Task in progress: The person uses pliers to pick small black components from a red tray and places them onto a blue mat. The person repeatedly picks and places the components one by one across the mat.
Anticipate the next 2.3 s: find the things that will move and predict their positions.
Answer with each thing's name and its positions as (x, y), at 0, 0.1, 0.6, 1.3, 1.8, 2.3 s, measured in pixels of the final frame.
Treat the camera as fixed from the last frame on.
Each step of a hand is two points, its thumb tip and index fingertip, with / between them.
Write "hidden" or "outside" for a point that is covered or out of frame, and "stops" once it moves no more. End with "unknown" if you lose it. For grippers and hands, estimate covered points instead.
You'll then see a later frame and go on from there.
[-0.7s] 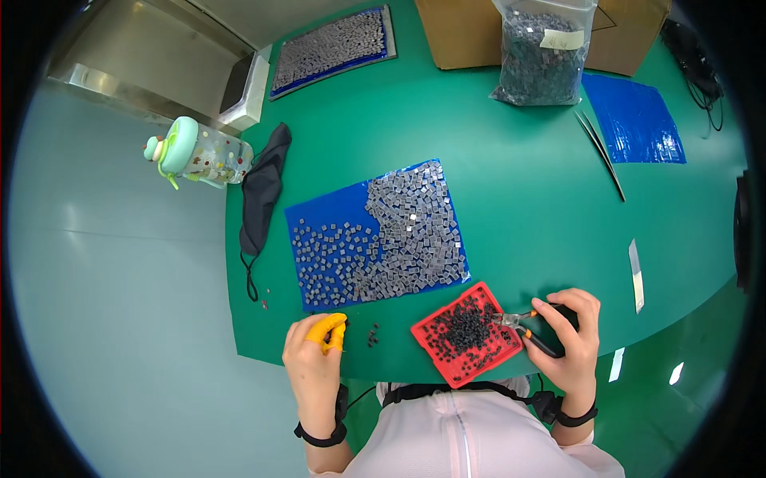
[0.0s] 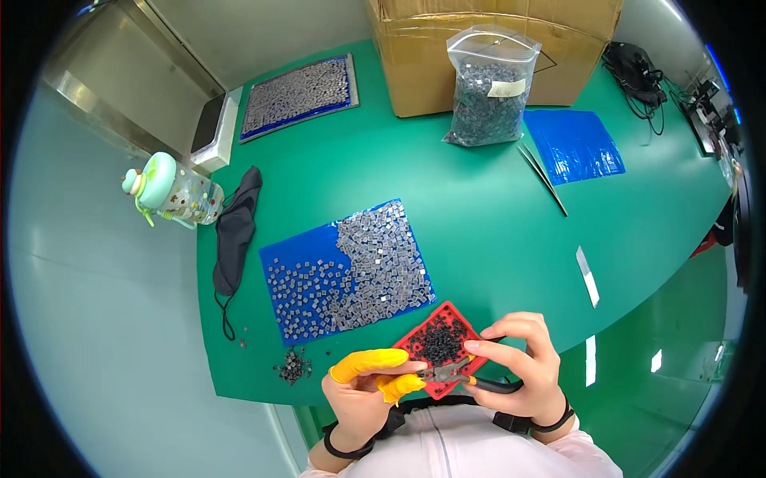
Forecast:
pliers with black and orange handles: (469, 372) (468, 372) (470, 374) (471, 383) (471, 384) (466, 387)
left hand: (416, 381)/(395, 355) (414, 382)/(394, 359) (413, 378)/(402, 356) (415, 401)/(421, 387) (425, 394)/(421, 378) (418, 396)/(418, 388)
right hand: (468, 384)/(468, 346) (468, 385)/(467, 348) (469, 388)/(468, 354) (469, 393)/(464, 365) (469, 392)/(465, 363) (464, 394)/(456, 367)

